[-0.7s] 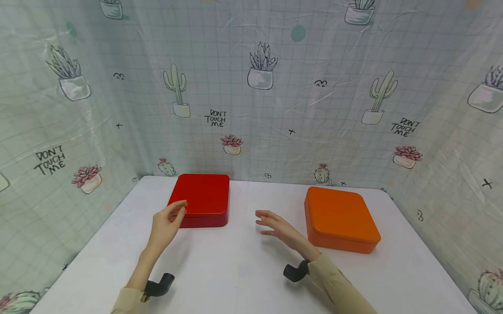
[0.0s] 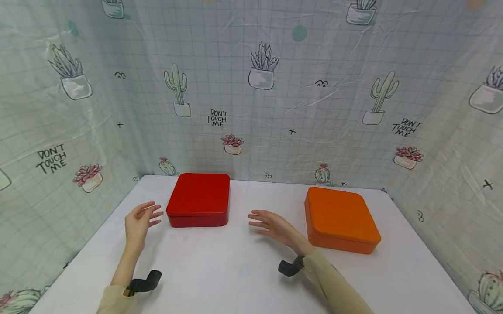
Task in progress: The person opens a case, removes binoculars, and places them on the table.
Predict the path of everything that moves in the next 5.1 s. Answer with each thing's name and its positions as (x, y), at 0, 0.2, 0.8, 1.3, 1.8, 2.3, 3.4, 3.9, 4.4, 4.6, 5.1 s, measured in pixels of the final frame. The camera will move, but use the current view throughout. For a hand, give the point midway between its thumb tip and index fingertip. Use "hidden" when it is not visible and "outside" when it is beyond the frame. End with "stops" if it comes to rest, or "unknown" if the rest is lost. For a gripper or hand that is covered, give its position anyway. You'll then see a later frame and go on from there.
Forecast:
left hand: (150, 205) (149, 205) (151, 204) (154, 204) (156, 205) (162, 205) (165, 212) (168, 212) (160, 209) (161, 209) (164, 210)
right hand: (255, 213) (251, 212) (240, 208) (234, 205) (231, 204) (228, 208) (225, 207) stops

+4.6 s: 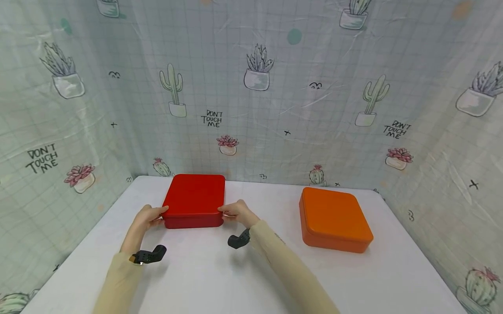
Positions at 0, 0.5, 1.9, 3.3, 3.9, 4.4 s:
red square tin lid: (194, 194) (195, 193) (194, 190) (209, 193) (220, 199) (231, 201)
left hand: (155, 210) (159, 211) (160, 207) (174, 211) (185, 216) (196, 217)
right hand: (219, 209) (219, 208) (220, 203) (238, 208) (250, 214) (261, 216)

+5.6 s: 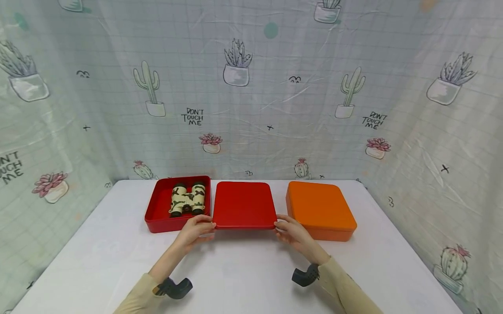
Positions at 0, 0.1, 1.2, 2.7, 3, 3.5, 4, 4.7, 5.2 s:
left hand: (211, 222) (213, 222) (213, 226) (208, 221) (207, 221) (207, 222) (203, 219) (192, 213) (175, 212)
right hand: (274, 219) (275, 219) (271, 220) (276, 219) (276, 219) (276, 220) (276, 220) (268, 219) (252, 218)

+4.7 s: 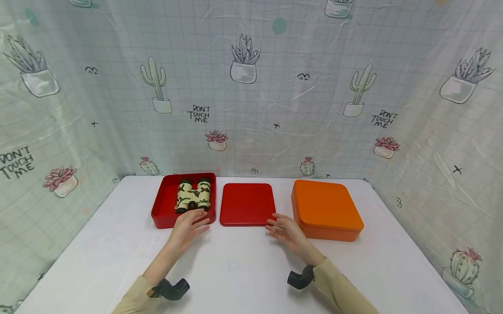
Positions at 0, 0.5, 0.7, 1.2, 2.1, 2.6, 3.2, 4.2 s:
left hand: (198, 210) (181, 209) (171, 205) (153, 201) (153, 195) (164, 193) (184, 192) (194, 197)
right hand: (273, 217) (258, 217) (251, 217) (235, 214) (212, 206) (207, 209) (205, 216) (208, 218)

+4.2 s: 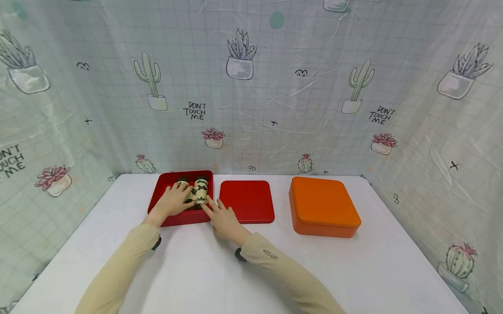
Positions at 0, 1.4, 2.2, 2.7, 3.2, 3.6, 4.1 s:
camouflage binoculars: (190, 193) (189, 193) (187, 191) (185, 189) (184, 188) (181, 188) (179, 193)
left hand: (191, 195) (191, 196) (189, 194) (187, 191) (185, 190) (182, 191) (180, 196)

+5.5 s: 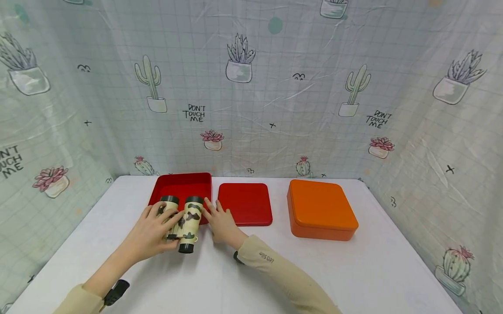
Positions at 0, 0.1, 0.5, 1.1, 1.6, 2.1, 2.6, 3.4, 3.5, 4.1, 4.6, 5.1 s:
camouflage binoculars: (178, 223) (178, 226) (178, 239) (181, 248) stops
left hand: (178, 227) (179, 230) (182, 243) (181, 253) (180, 254) (179, 254) (179, 254) (180, 251) (181, 251) (192, 247) (210, 245) (232, 244)
right hand: (205, 222) (205, 222) (203, 222) (203, 222) (203, 221) (202, 221) (198, 218) (204, 220) (206, 222) (231, 236) (252, 241) (281, 233)

